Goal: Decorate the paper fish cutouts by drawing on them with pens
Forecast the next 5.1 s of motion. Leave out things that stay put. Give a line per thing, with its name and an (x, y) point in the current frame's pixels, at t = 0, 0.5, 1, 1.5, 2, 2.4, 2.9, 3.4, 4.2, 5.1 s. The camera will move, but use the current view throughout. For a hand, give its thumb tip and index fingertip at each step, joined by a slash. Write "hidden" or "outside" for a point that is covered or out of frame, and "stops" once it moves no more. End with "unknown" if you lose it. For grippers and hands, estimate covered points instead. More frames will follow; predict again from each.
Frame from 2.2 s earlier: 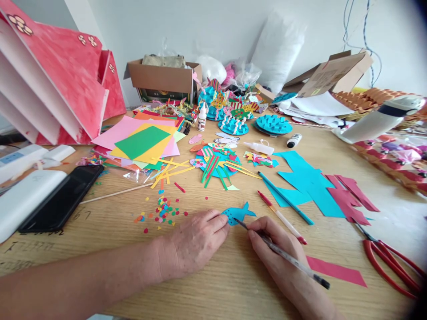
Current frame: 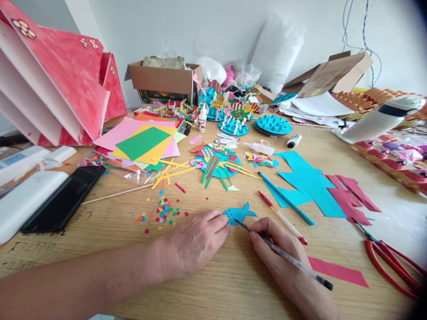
clear pen with black ends: (284, 254) (284, 253) (283, 254) (282, 252) (287, 252) (299, 262) (288, 264) stops
right hand: (252, 230)/(249, 235) (253, 232)/(250, 237) (253, 231)/(250, 236) (253, 232)/(250, 237) (254, 229)/(253, 234) (259, 237)/(259, 242) (256, 238)/(253, 241) stops

